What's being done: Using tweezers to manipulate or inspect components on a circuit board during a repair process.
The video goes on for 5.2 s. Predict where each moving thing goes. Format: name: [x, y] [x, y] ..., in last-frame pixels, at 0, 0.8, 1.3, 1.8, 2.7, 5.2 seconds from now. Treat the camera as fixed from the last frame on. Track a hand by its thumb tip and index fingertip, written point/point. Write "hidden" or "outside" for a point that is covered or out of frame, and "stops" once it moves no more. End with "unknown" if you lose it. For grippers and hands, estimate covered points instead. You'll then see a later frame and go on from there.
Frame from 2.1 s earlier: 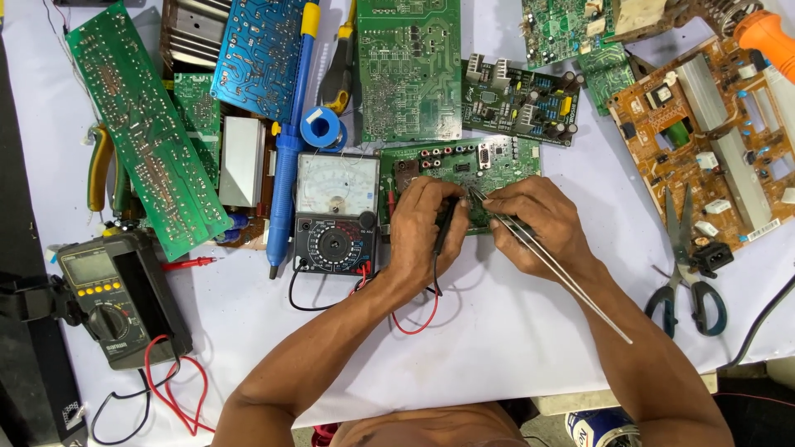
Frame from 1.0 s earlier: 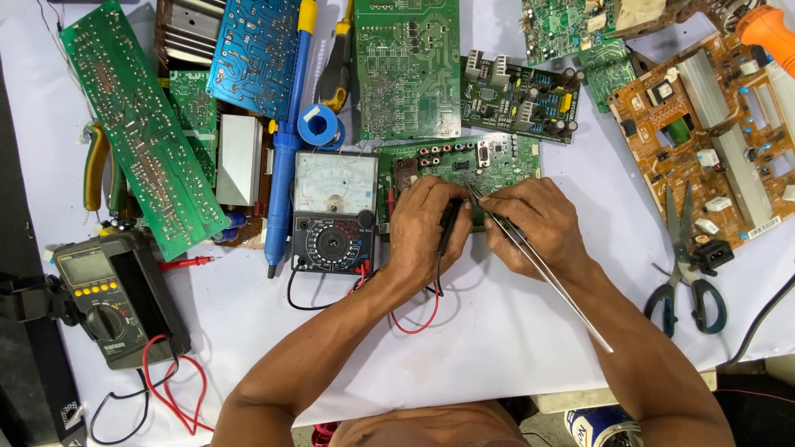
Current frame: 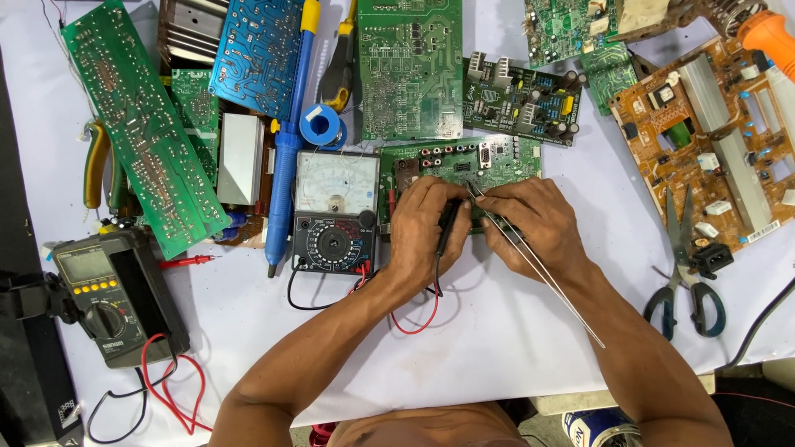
black multimeter probe: [447, 225] [447, 226] [445, 222] [445, 223] [458, 230] [471, 245]
left hand: [465, 202]/[466, 196] [463, 202]/[465, 198] [458, 197]/[459, 192] [461, 199]/[462, 196] [437, 210]/[452, 179] unknown
right hand: [483, 213]/[481, 207] [491, 208]/[489, 202] [489, 209]/[489, 203] [488, 209]/[490, 206] [490, 215]/[492, 208] [476, 229]/[476, 217]

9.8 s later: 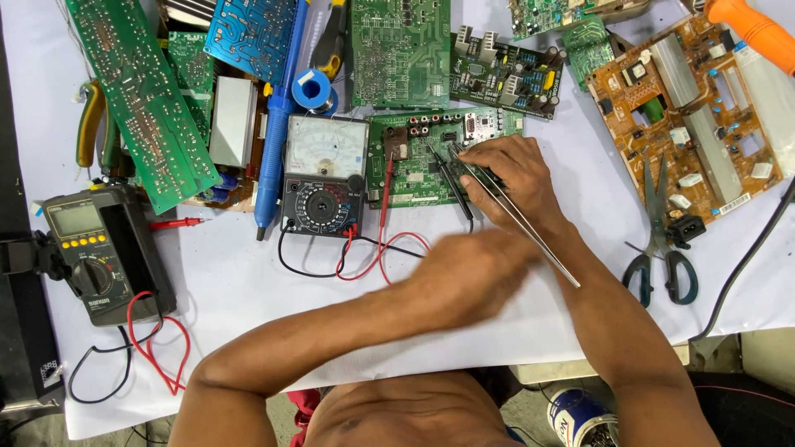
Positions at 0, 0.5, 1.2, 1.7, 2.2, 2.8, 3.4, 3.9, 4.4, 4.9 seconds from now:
long metal tweezers: [518, 220] [520, 213] [523, 221] [528, 219] [533, 220] [525, 220] [531, 232] [519, 227] [519, 226] [522, 221]
black multimeter probe: [453, 185] [451, 194] [395, 180] [404, 184] [412, 182] [421, 183] stops
left hand: [522, 270]/[529, 257] [451, 199]/[464, 190] [414, 166]/[416, 145] [422, 165]/[424, 153] [431, 172]/[433, 160] [437, 174]/[441, 162] [432, 172]/[437, 157] [435, 175]/[438, 162] [439, 181]/[441, 170] [437, 179]/[437, 169]
right hand: [461, 174]/[464, 161] [466, 172]/[468, 159] [467, 173]/[467, 166] [467, 179]/[468, 171] [471, 176]/[473, 171] [481, 164]/[480, 155] [473, 180]/[474, 179] [467, 173]/[468, 167] stops

